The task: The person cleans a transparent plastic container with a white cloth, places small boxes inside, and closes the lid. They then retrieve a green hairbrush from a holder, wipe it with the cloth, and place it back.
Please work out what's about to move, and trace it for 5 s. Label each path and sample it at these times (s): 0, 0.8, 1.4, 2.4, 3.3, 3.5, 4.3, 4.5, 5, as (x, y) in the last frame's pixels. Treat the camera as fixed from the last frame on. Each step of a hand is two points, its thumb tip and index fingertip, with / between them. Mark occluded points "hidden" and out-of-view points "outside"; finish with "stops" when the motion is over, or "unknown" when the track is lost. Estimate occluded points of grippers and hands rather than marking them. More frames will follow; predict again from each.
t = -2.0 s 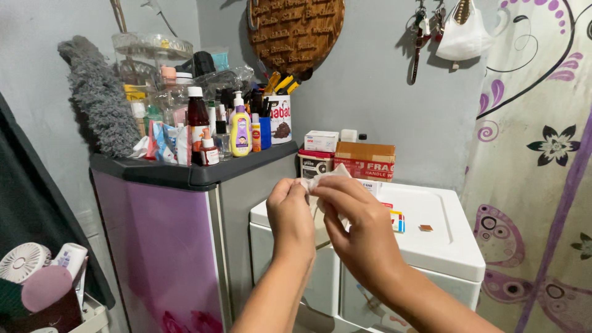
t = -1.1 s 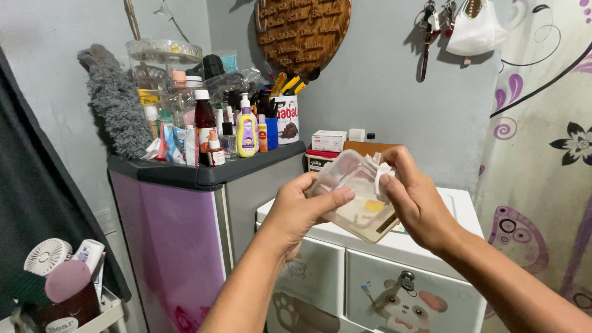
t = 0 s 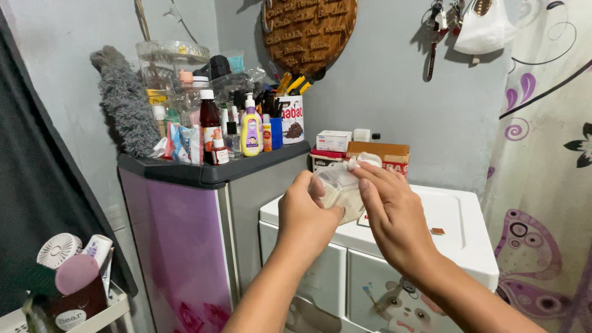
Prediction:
transparent plastic container: (340, 192) (331, 192) (334, 182) (351, 203) (352, 223) (353, 219) (341, 218) (342, 210) (356, 193)
white cloth wipe: (364, 164) (341, 176) (382, 146) (370, 171) (356, 189) (340, 182) (324, 179) (331, 179) (407, 177)
left hand: (340, 209)/(318, 196) (325, 206)/(323, 183) (311, 201)/(313, 166) (315, 207)/(335, 160) (345, 221)/(328, 207) (350, 216)/(337, 201) (350, 205)/(343, 179) (357, 205)/(345, 184) (347, 206)/(324, 195)
right hand: (364, 181)/(353, 167) (339, 191)/(334, 175) (392, 141)/(384, 135) (361, 178)/(351, 174) (359, 175)/(351, 173) (352, 180)/(344, 173) (342, 188)/(333, 172) (353, 185)/(348, 169) (408, 168)/(391, 168)

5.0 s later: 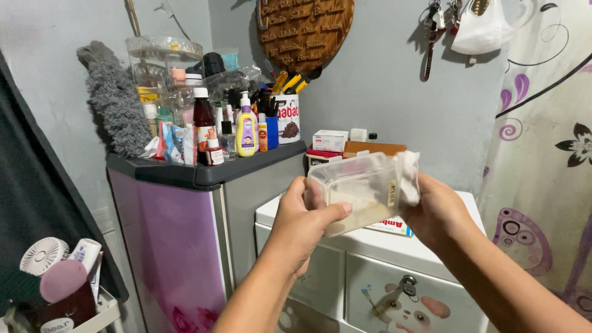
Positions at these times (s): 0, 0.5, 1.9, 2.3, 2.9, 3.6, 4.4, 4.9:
transparent plastic container: (356, 194) (360, 211) (331, 197) (333, 192) (309, 197) (322, 220) (338, 209) (303, 199)
white cloth wipe: (407, 178) (351, 162) (386, 164) (367, 176) (318, 208) (313, 167) (350, 167) (352, 197)
left hand: (347, 207)/(323, 196) (360, 219)/(337, 187) (335, 210)/(306, 198) (335, 192)/(309, 186) (274, 171)/(296, 184) (295, 177)/(313, 191) (299, 180)/(305, 201) (261, 167)/(274, 187)
right hand: (408, 168)/(390, 168) (365, 163)/(357, 169) (394, 171)/(387, 158) (372, 178)/(365, 176) (335, 222)/(327, 214) (335, 194)/(317, 173) (356, 168)/(348, 166) (363, 206)/(358, 201)

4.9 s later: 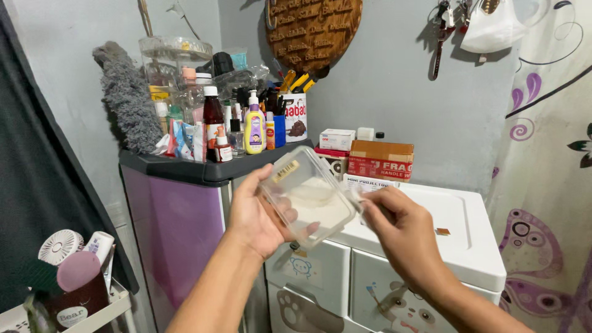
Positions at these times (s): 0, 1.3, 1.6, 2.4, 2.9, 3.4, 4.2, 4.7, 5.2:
transparent plastic container: (308, 197) (311, 211) (312, 208) (328, 184) (322, 181) (323, 180) (327, 173) (320, 167) (307, 161)
white cloth wipe: (357, 196) hidden (315, 194) (334, 180) (334, 206) (339, 210) (336, 203) (317, 205) (334, 199)
left hand: (267, 165)/(279, 185) (288, 176)/(333, 177) (282, 168)/(318, 171) (297, 139)/(332, 154) (302, 139)/(326, 155) (308, 130)/(330, 145) (309, 127)/(336, 144) (310, 121)/(337, 138) (289, 115)/(322, 119)
right hand: (367, 205)/(363, 200) (320, 211)/(315, 206) (324, 205)/(327, 195) (348, 191)/(333, 179) (343, 213)/(329, 206) (351, 215)/(335, 205) (347, 215)/(335, 209) (327, 210)/(326, 210) (341, 196)/(335, 190)

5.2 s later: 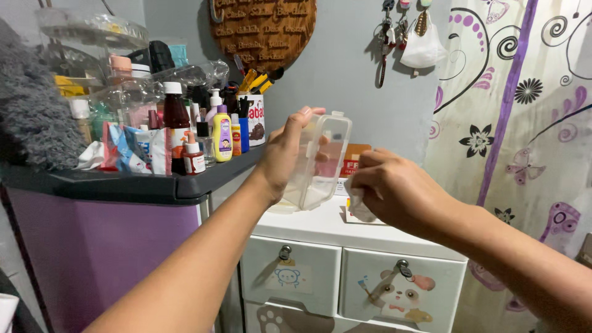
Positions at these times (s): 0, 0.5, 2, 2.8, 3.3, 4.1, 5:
transparent plastic container: (317, 162) (314, 147) (382, 140) (385, 127) (365, 140) (349, 138) (362, 137)
white cloth wipe: (358, 199) (314, 187) (390, 170) (367, 167) (368, 176) (403, 171) (378, 175)
left hand: (302, 112)/(326, 116) (290, 98)/(317, 97) (372, 94)/(380, 93) (375, 91)/(382, 89) (353, 104)/(358, 107) (320, 100)/(343, 100) (341, 98)/(357, 104)
right hand: (365, 194)/(357, 189) (332, 203)/(304, 180) (396, 179)/(389, 172) (378, 165)/(363, 158) (369, 188)/(355, 171) (411, 154)/(401, 163) (389, 184)/(367, 167)

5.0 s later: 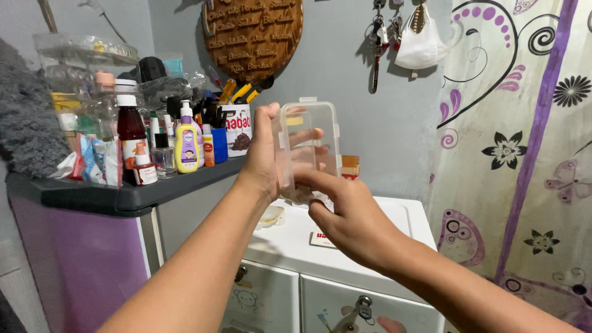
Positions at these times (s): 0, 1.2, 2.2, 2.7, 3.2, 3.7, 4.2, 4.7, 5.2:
transparent plastic container: (308, 148) (291, 145) (303, 160) (299, 169) (306, 168) (273, 204) (284, 208) (283, 205) (296, 203)
white cloth wipe: (305, 192) (298, 169) (311, 178) (356, 152) (331, 173) (379, 229) (381, 241) stops
white Ambeven medicine box: (322, 239) (322, 239) (322, 239) (322, 239) (322, 239) (322, 239) (322, 239) (293, 202) (276, 158)
yellow medicine packet with barcode: (340, 225) (340, 225) (340, 225) (340, 225) (340, 225) (340, 225) (333, 220) (327, 215) (309, 174)
left hand: (274, 105)/(308, 111) (248, 112)/(288, 113) (280, 117)/(305, 134) (273, 128)/(289, 152) (267, 156)/(305, 157) (239, 177)/(271, 180) (257, 180)/(281, 191) (269, 187)/(273, 197) (281, 181)/(289, 190)
right hand: (317, 204)/(293, 183) (287, 214)/(295, 145) (322, 198)/(307, 160) (355, 160)/(354, 146) (331, 186)/(338, 181) (388, 220)/(387, 214) (345, 227)/(342, 217) (345, 245)/(335, 220) (329, 169)/(344, 150)

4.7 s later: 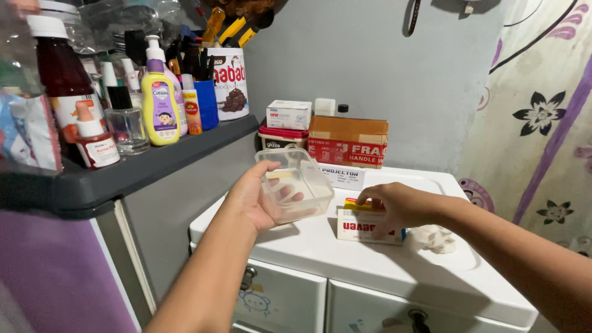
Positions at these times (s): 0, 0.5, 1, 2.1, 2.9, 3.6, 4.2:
transparent plastic container: (294, 185) (311, 184) (326, 187) (330, 185) (323, 180) (320, 184) (319, 173)
white Ambeven medicine box: (368, 228) (349, 135) (313, 180) (345, 186) (338, 180) (330, 187) (324, 182)
yellow medicine packet with barcode: (363, 207) (341, 150) (324, 163) (337, 173) (336, 174) (327, 179) (319, 174)
left hand: (277, 162)/(281, 175) (292, 155)/(300, 166) (301, 164)/(318, 167) (308, 172)/(320, 166) (318, 166)/(322, 161) (323, 190)/(318, 174) (318, 184)/(303, 156)
right hand: (374, 238)/(358, 204) (360, 141)/(376, 115) (336, 170)/(328, 161) (329, 174)/(326, 164) (329, 172)/(337, 162) (332, 207)/(325, 177) (336, 203)/(320, 179)

